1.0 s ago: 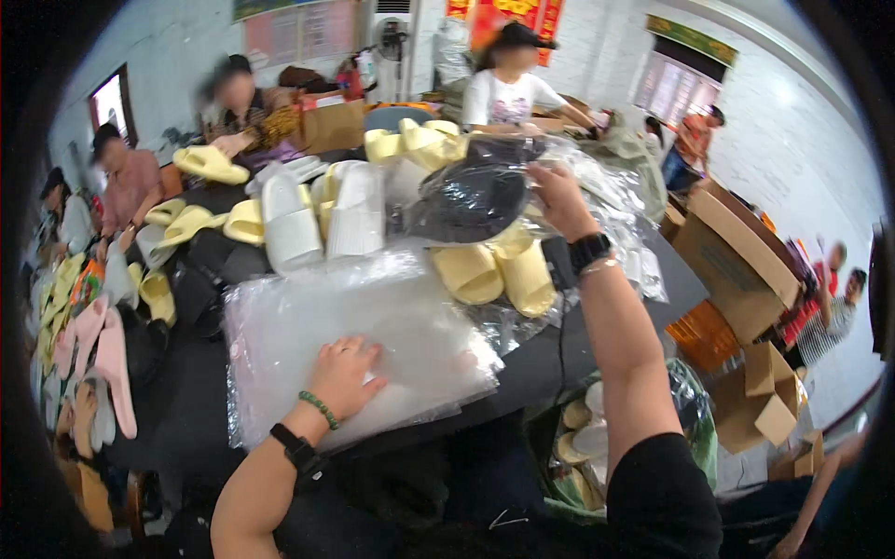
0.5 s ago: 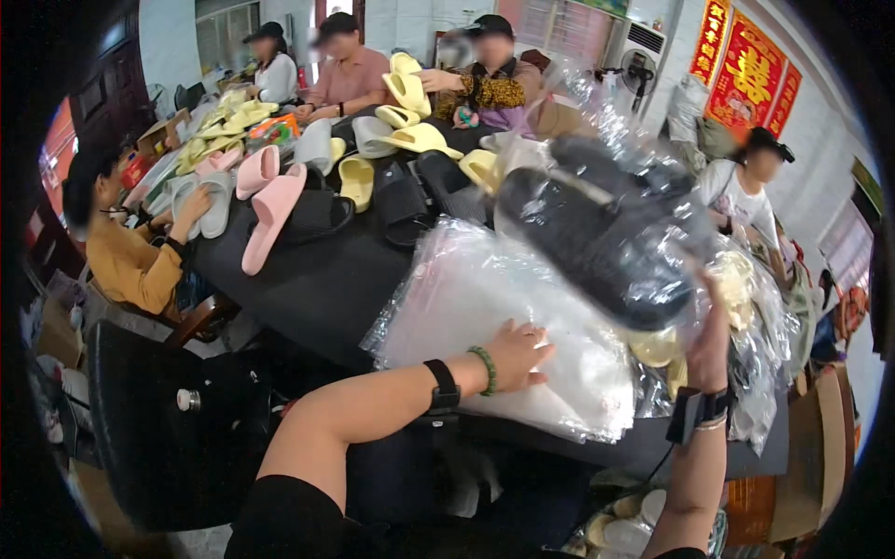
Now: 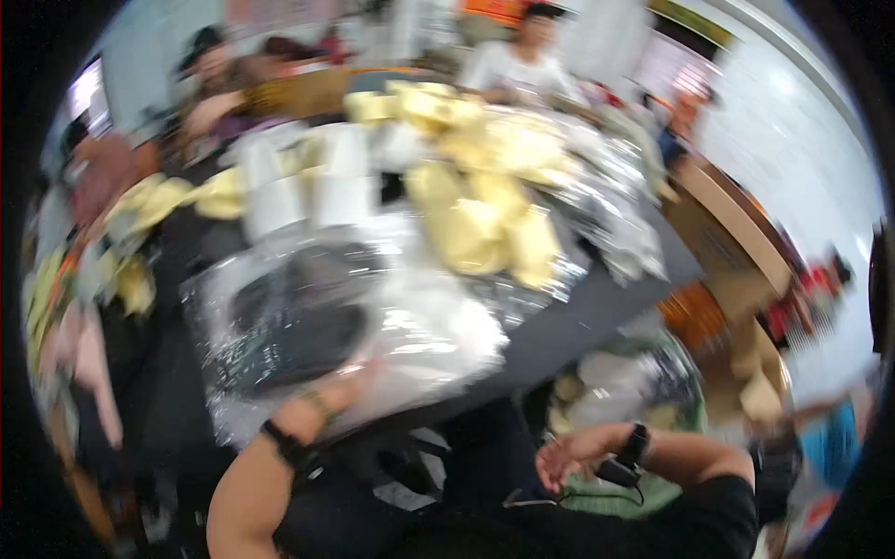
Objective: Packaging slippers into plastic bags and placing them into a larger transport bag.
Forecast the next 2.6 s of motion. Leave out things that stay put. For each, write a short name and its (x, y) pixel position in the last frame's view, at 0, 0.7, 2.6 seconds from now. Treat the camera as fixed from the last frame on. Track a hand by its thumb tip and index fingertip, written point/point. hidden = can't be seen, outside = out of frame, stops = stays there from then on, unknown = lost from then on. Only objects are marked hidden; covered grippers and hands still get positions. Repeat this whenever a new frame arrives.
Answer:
left hand: (371, 363)/(361, 346) (352, 368)/(349, 325) (368, 362)/(355, 329)
right hand: (546, 469)/(542, 477) (588, 501)/(579, 501) (609, 498)/(604, 506)

